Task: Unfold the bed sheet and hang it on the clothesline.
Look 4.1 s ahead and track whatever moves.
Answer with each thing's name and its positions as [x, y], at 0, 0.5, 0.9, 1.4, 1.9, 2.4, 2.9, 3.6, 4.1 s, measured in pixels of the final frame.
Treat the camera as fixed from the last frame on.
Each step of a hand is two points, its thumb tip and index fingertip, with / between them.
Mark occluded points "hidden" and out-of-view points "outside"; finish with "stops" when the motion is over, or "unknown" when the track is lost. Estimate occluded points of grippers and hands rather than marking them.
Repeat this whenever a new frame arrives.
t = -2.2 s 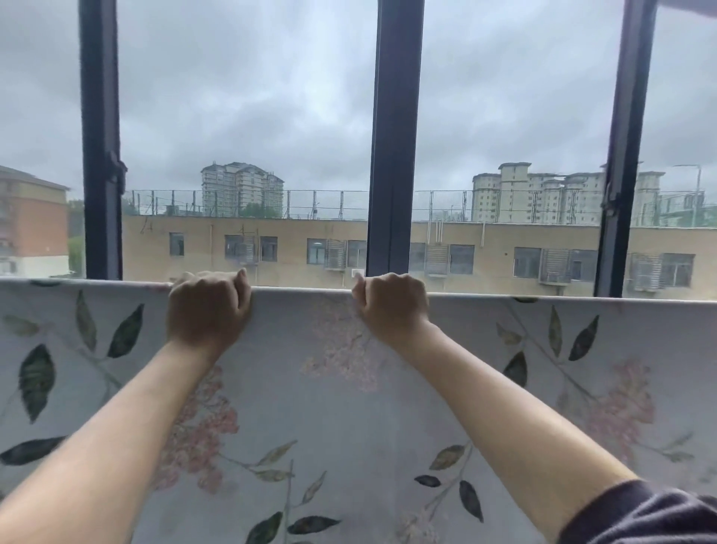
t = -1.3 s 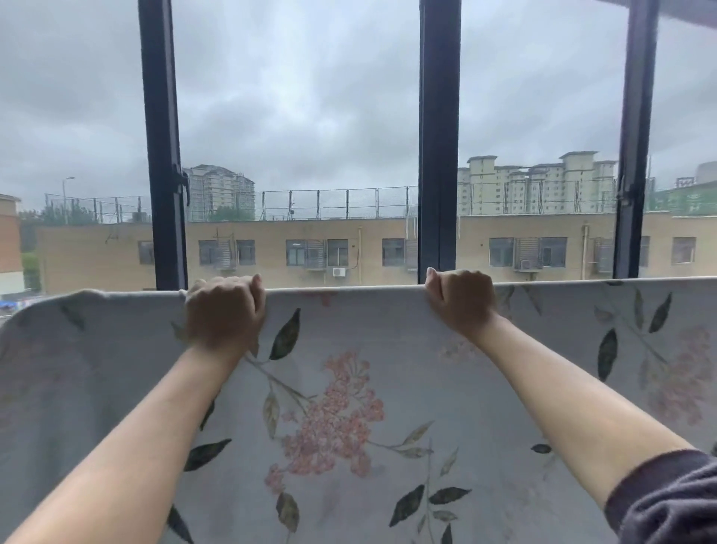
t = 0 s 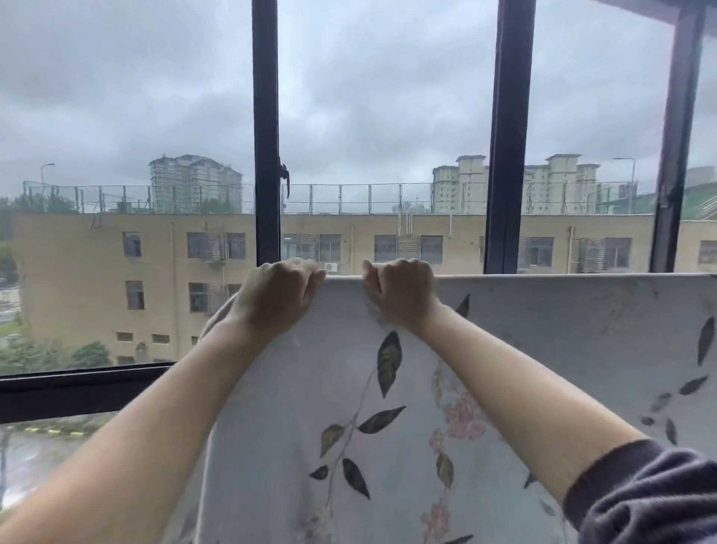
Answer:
floral bed sheet: [437, 409] [391, 442] [378, 466] [370, 467] [301, 454] [279, 413] [275, 408] [290, 404] [378, 412]
left hand: [319, 264]/[307, 280] [219, 379]/[203, 390] [173, 525]/[170, 480] [100, 509]/[136, 515] outside outside outside outside [179, 320]/[172, 317]
right hand: [370, 260]/[387, 295] [308, 260]/[322, 287] [297, 266]/[306, 282] [297, 268]/[307, 287] [295, 269]/[308, 290] [289, 268]/[302, 287] [276, 284]/[285, 294] [298, 256]/[318, 281] [309, 268]/[321, 279]

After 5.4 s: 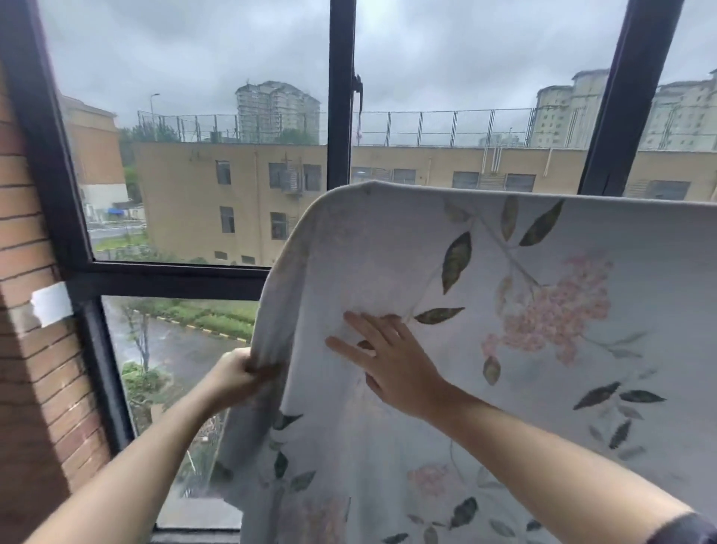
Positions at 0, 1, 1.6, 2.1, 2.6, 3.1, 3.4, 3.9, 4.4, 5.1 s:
floral bed sheet: [493, 359] [497, 400] [551, 385] [562, 358] [643, 354] outside outside outside outside outside
left hand: [286, 369]/[273, 372] [313, 392]/[326, 349] [430, 433]/[438, 380] [513, 467]/[505, 434] [630, 476]/[611, 460] outside outside outside outside outside
right hand: [370, 376]/[334, 334] [388, 447]/[348, 402] [527, 448]/[506, 394] [634, 476]/[612, 434] outside outside outside outside outside outside

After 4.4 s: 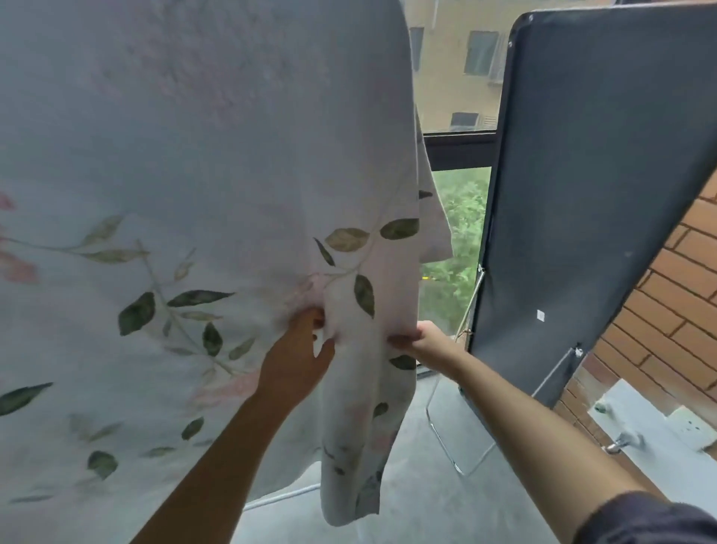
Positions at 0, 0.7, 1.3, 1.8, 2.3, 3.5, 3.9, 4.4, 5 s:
floral bed sheet: [213, 252] [160, 282] [175, 274] [152, 272] [200, 273] [201, 288] [152, 287] [141, 289] [120, 329]
left hand: [334, 336]/[324, 318] [351, 356]/[340, 336] [370, 345]/[350, 323] [360, 342]/[347, 316] [369, 328]/[337, 305] [374, 332]/[343, 305] [357, 350]/[353, 317] [346, 378]/[336, 344] outside
right hand: [389, 347]/[389, 344] [389, 336]/[373, 333] [421, 343]/[395, 325] [409, 311]/[398, 300] [475, 243]/[474, 221] [484, 236]/[480, 234] [401, 276]/[391, 282] [399, 358]/[382, 342] [369, 490]/[369, 454]

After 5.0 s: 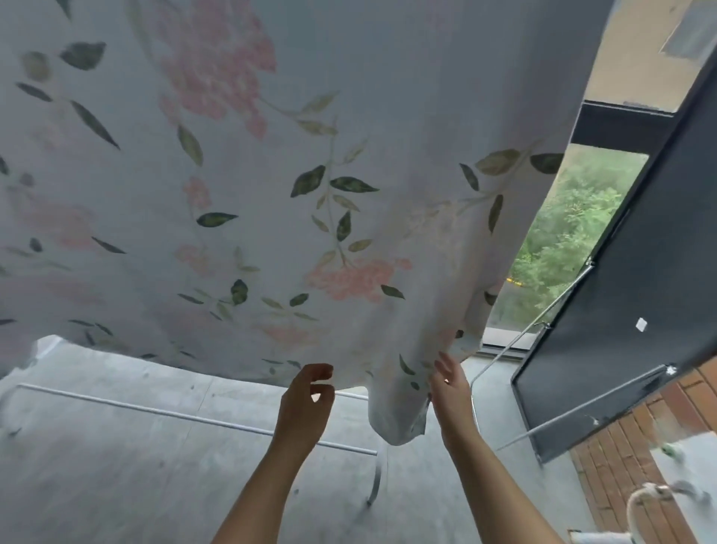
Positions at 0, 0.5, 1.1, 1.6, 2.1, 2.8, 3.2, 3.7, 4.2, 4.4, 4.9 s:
floral bed sheet: [280, 196] [302, 234] [367, 288] [379, 299] [379, 297] [358, 287] [388, 297] [385, 301] [386, 293] [379, 289] [376, 280]
left hand: [327, 387]/[334, 368] [301, 421]/[310, 412] [426, 397]/[401, 371] [425, 398]/[419, 401] [410, 382]/[409, 389] [385, 372]/[378, 381] [446, 385]/[441, 393] [441, 397]/[453, 383] [458, 388]/[461, 380] [449, 384]/[458, 375] [416, 390]/[424, 389]
right hand: [426, 372]/[433, 352] [411, 440]/[415, 432] [432, 384]/[448, 365] [447, 409]/[442, 411] [443, 432]/[430, 405] [437, 377]/[434, 378] [487, 374]/[483, 373] [474, 381]/[477, 387] [472, 421]/[456, 395] [472, 383]/[470, 388] [478, 394]/[488, 401]

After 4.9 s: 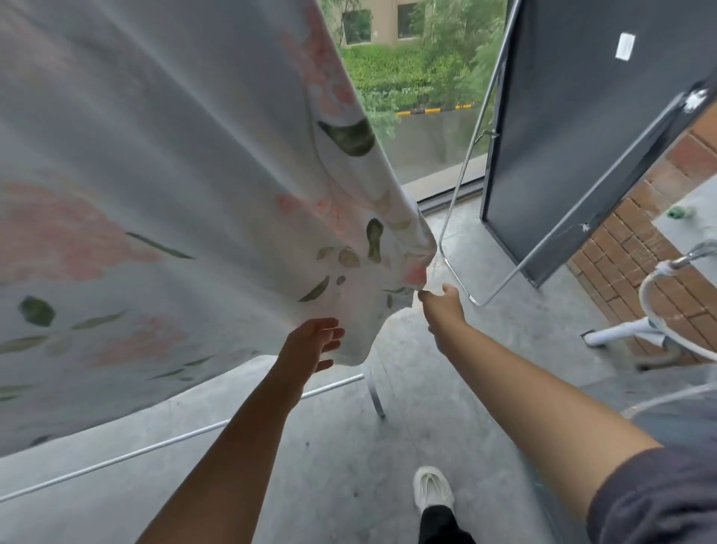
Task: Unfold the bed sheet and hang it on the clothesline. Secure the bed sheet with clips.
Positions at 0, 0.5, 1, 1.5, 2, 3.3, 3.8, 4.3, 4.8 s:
floral bed sheet: [190, 202] [75, 152] [75, 152] [75, 152] [75, 152] hidden hidden hidden hidden
left hand: [328, 331]/[339, 323] outside outside outside unknown
right hand: [421, 285]/[442, 282] [203, 514]/[193, 496] outside outside unknown

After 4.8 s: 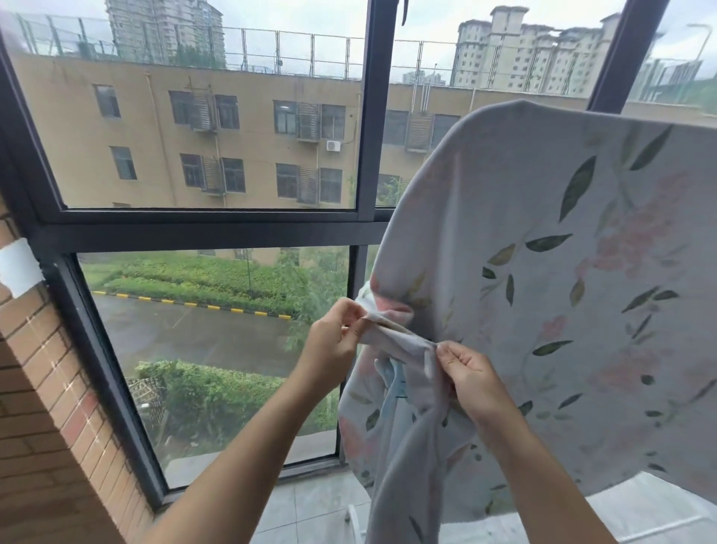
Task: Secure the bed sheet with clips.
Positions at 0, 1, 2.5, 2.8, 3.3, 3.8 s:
floral bed sheet: [543, 308] [559, 300] [567, 309] [570, 311] [563, 312] [600, 317]
large light blue plastic clip: [392, 372] [392, 372] [402, 313] [388, 311] [373, 332] [410, 237]
left hand: [366, 316]/[366, 321] [328, 252]/[320, 231] [413, 340]/[381, 313] [372, 322]/[363, 303] [318, 337]/[330, 318] [391, 262]/[371, 249]
right hand: [432, 347]/[418, 363] [453, 305]/[460, 289] [469, 259]/[465, 260] [470, 262]/[465, 257] [449, 267]/[441, 264] [428, 298]/[442, 242]

